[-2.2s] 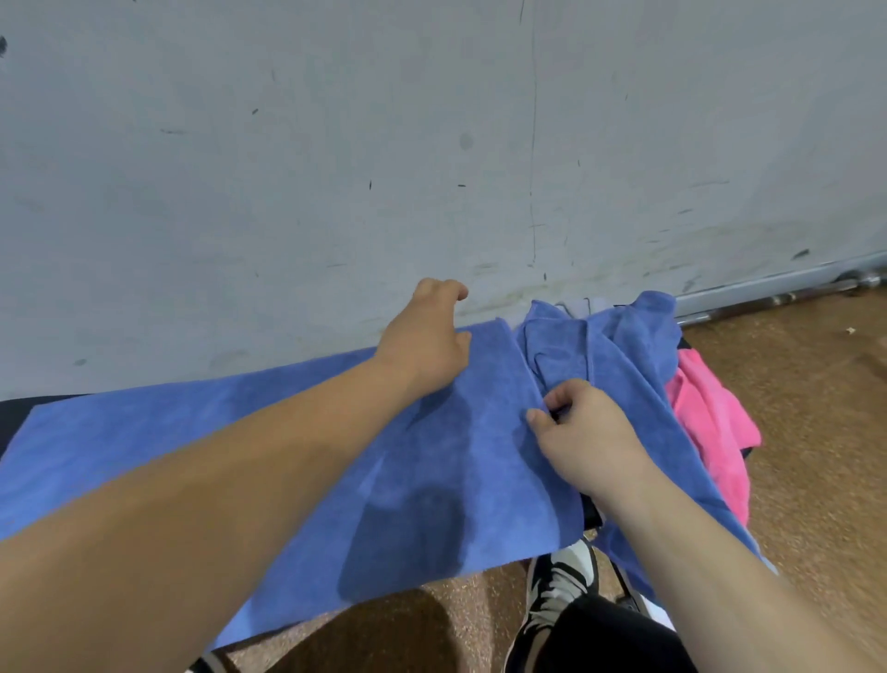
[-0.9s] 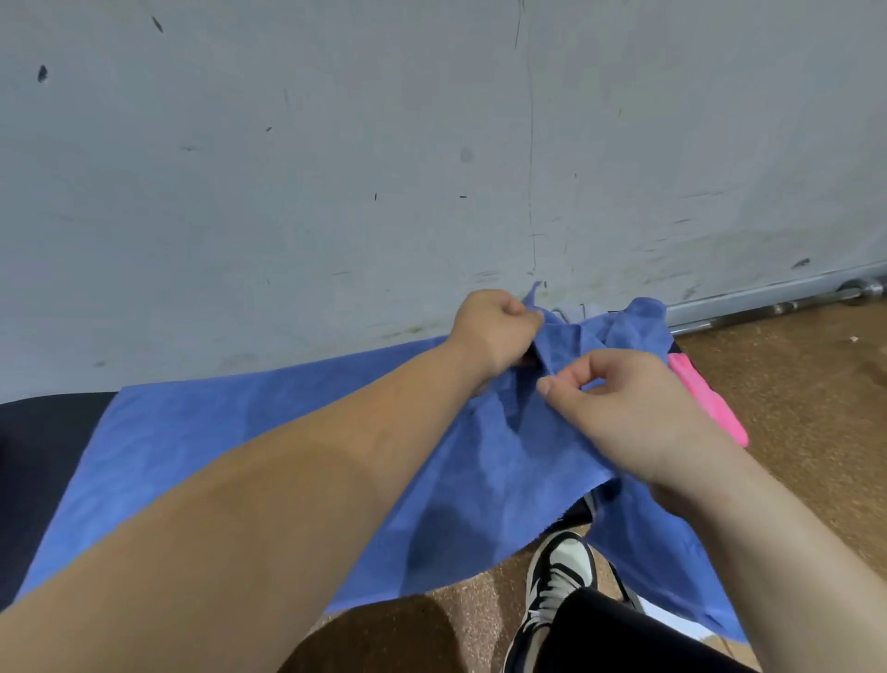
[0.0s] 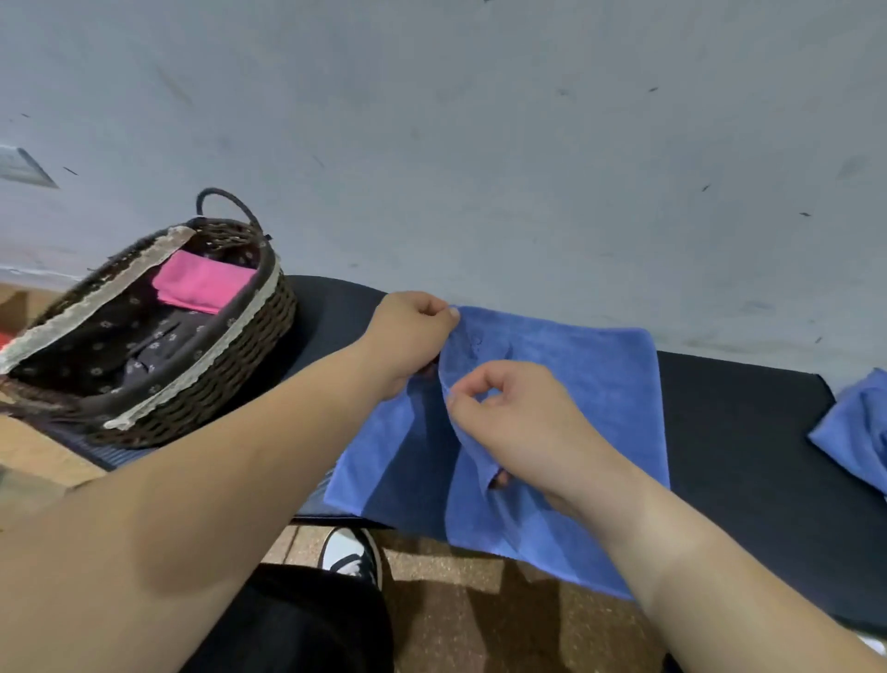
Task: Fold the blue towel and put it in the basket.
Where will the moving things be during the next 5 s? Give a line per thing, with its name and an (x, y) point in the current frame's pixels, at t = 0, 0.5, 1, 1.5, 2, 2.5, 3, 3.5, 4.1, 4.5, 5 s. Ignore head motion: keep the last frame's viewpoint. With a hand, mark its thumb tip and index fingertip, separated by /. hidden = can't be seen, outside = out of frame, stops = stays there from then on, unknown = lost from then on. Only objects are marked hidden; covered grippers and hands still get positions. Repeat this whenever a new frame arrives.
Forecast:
blue towel: (582, 402) (478, 449) (538, 446) (540, 428) (503, 464) (491, 456) (484, 456) (480, 453) (510, 461) (527, 462) (526, 457)
left hand: (450, 312)/(444, 333) (405, 397)/(390, 380) (449, 437)/(426, 440) (425, 420)/(412, 427) (430, 467)/(412, 465) (414, 470)/(392, 469) (395, 466)/(382, 465) (372, 486)/(342, 494) (425, 369)/(444, 371) (457, 389)/(450, 387) (405, 355)/(407, 358)
right hand: (458, 397)/(450, 410) (479, 400)/(487, 403) (580, 500)/(589, 417) (469, 525)/(483, 510) (445, 373)/(456, 389) (430, 367)/(448, 384) (435, 329)/(445, 344) (420, 359)/(421, 381) (511, 495)/(514, 452) (530, 396)/(535, 382) (518, 398)/(532, 375)

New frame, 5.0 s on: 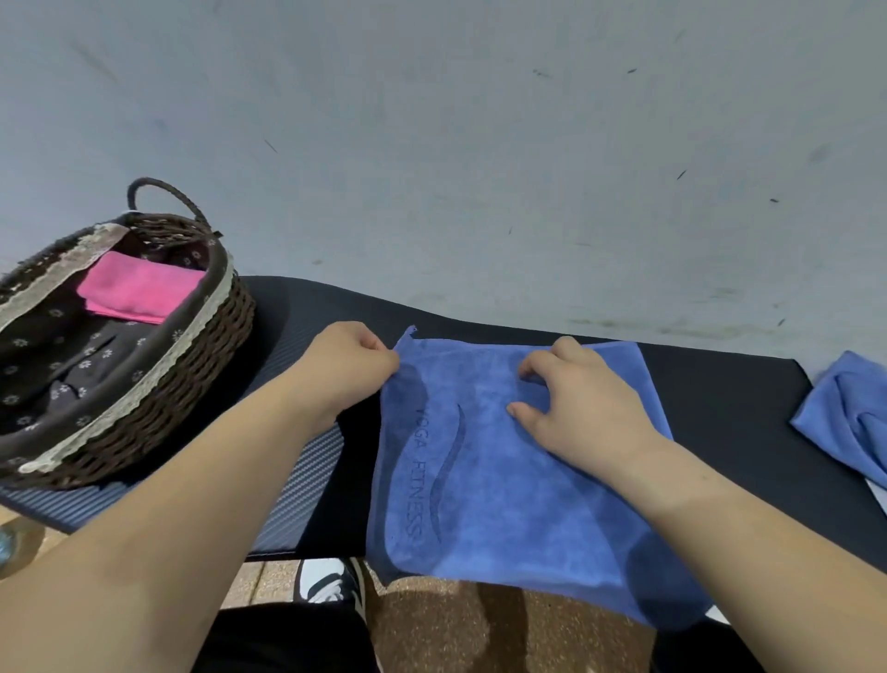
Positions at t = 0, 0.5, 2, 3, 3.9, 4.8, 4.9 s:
blue towel: (520, 465) (517, 464) (547, 453) (619, 460) (618, 469) (577, 450) (573, 449)
left hand: (384, 361)/(386, 364) (375, 362)/(398, 363) (563, 400)/(520, 334) (563, 558)/(529, 534) (458, 514)/(476, 524) (446, 366)/(458, 368) (447, 371)/(454, 373)
right hand: (509, 402)/(521, 376) (518, 385)/(522, 357) (634, 403)/(632, 363) (631, 588)/(619, 472) (784, 579)/(786, 595) (717, 404)/(713, 416) (709, 409)/(707, 422)

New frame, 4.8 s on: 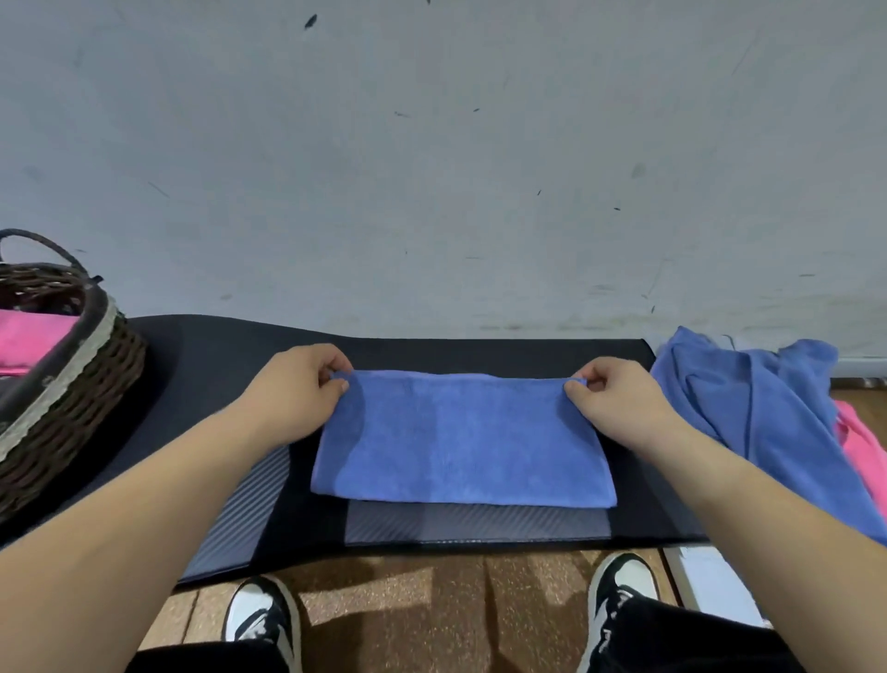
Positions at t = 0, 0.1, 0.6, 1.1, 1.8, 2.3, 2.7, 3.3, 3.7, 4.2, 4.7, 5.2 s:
blue towel: (462, 438) (461, 435) (468, 427) (470, 426) (417, 425) (479, 440) (506, 444) (500, 438) (491, 439) (463, 429) (499, 438) (506, 444)
left hand: (337, 378)/(348, 379) (340, 383)/(348, 384) (363, 373)/(364, 347) (369, 399)/(359, 388) (320, 370)/(310, 385) (475, 360)/(457, 362) (482, 409)/(504, 394) (505, 481)/(500, 399) (453, 433)/(411, 427) (425, 408)/(412, 379) (493, 449)/(502, 418) (519, 463)/(509, 393)
right hand: (574, 382)/(572, 392) (571, 387)/(571, 399) (576, 373)/(585, 365) (567, 376)/(578, 350) (466, 457)/(479, 384) (520, 345)/(513, 380) (502, 401)/(525, 417) (514, 394)/(522, 349) (505, 473)/(500, 384) (489, 476)/(491, 382) (505, 469)/(504, 380) (520, 398)/(509, 371)

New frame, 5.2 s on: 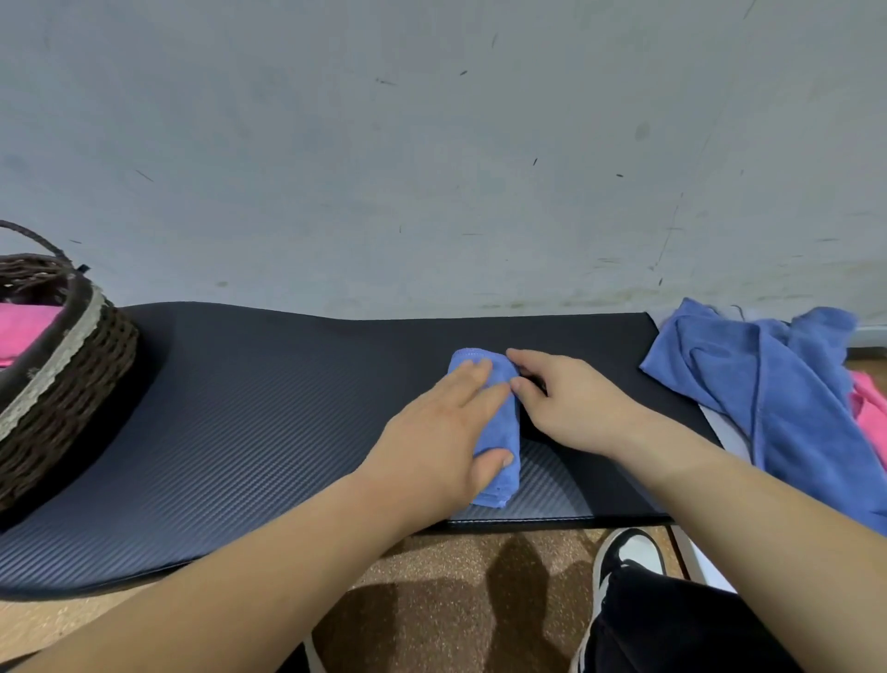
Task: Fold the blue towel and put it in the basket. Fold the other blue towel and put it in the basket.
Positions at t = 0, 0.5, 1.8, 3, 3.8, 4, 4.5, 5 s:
blue towel: (492, 427) (487, 430) outside outside outside stops
blue towel: (776, 395) (776, 395) (776, 395) (776, 395) (776, 395) (776, 395) (796, 444) (780, 445)
left hand: (510, 446)/(501, 373) (482, 455)/(458, 413) outside (44, 384)/(51, 344) (333, 360)/(354, 343) (528, 381)/(548, 361) (695, 431)/(706, 414) (667, 438)/(678, 416)
right hand: (513, 379)/(503, 351) (528, 406)/(479, 335) outside outside/(5, 339) (386, 381)/(386, 390) (565, 368)/(573, 384) (798, 410)/(838, 433) (818, 399)/(816, 403)

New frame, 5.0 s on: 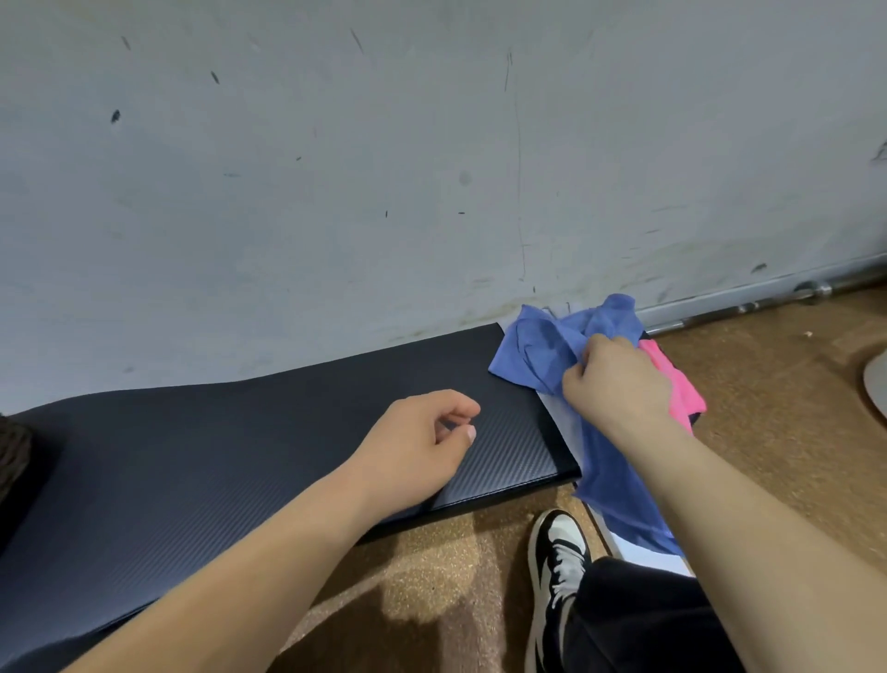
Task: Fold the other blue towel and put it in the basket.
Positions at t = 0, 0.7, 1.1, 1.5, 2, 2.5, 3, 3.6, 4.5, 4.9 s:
blue towel: (589, 409) (532, 420) (361, 417) (243, 478) (267, 505) (271, 508) (294, 477) (277, 475) (274, 448) (358, 454)
left hand: (468, 424)/(479, 405) (449, 401)/(438, 405) (197, 284)/(205, 328) (146, 428)/(76, 451) (3, 497)/(52, 489) (62, 429)/(56, 450) (96, 426)/(111, 402) (199, 466)/(177, 426) (429, 406)/(425, 400) (442, 323)/(446, 323)
right hand: (593, 368)/(593, 372) (506, 304)/(506, 318) (458, 312)/(440, 308) (419, 316)/(419, 327) (470, 341)/(469, 344) (422, 323)/(427, 325) (406, 341)/(407, 328) (280, 487)/(309, 401) (495, 406)/(515, 399) (502, 390)/(513, 390)

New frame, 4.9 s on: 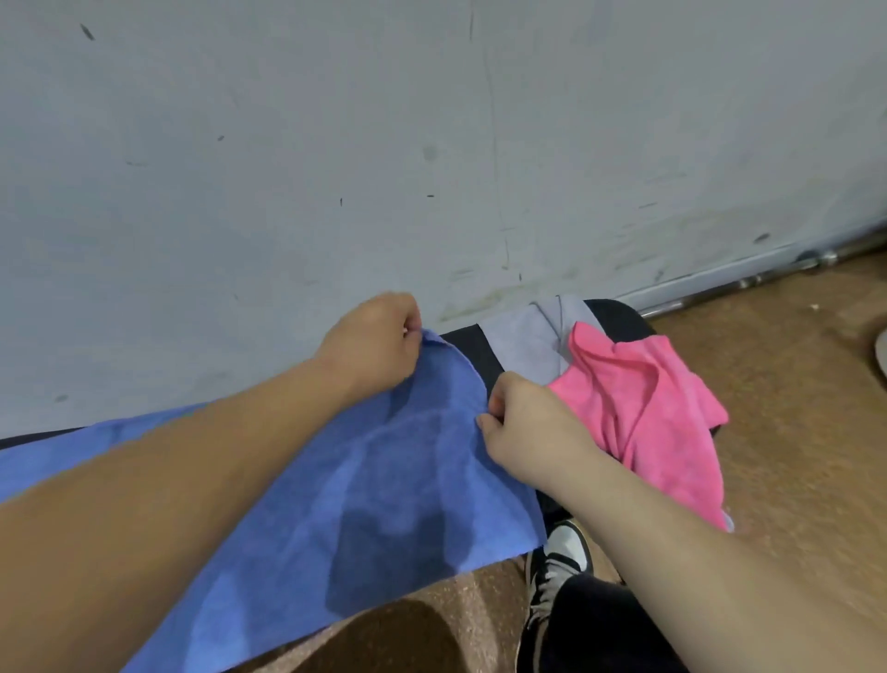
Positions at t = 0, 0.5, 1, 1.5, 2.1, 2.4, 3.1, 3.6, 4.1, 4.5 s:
blue towel: (305, 513) (247, 497) (265, 471) (392, 516) (262, 539) (205, 557) (206, 546) (184, 540) (204, 546) (185, 552)
left hand: (408, 333)/(413, 333) (453, 421)/(440, 370) (503, 371)/(466, 376) (507, 317)/(504, 326) (279, 348)/(276, 363) (123, 413)/(122, 430) (14, 524)/(9, 535) (11, 628)/outside (124, 583)/(64, 632) (34, 644)/outside
right hand: (485, 411)/(497, 411) (476, 393)/(487, 418) (488, 468)/(516, 481) (546, 402)/(568, 417) (319, 463)/(334, 470) (132, 531)/(158, 529) (91, 549)/(82, 561) (213, 627)/(212, 522) (238, 605)/(253, 503) (206, 610)/(224, 506)

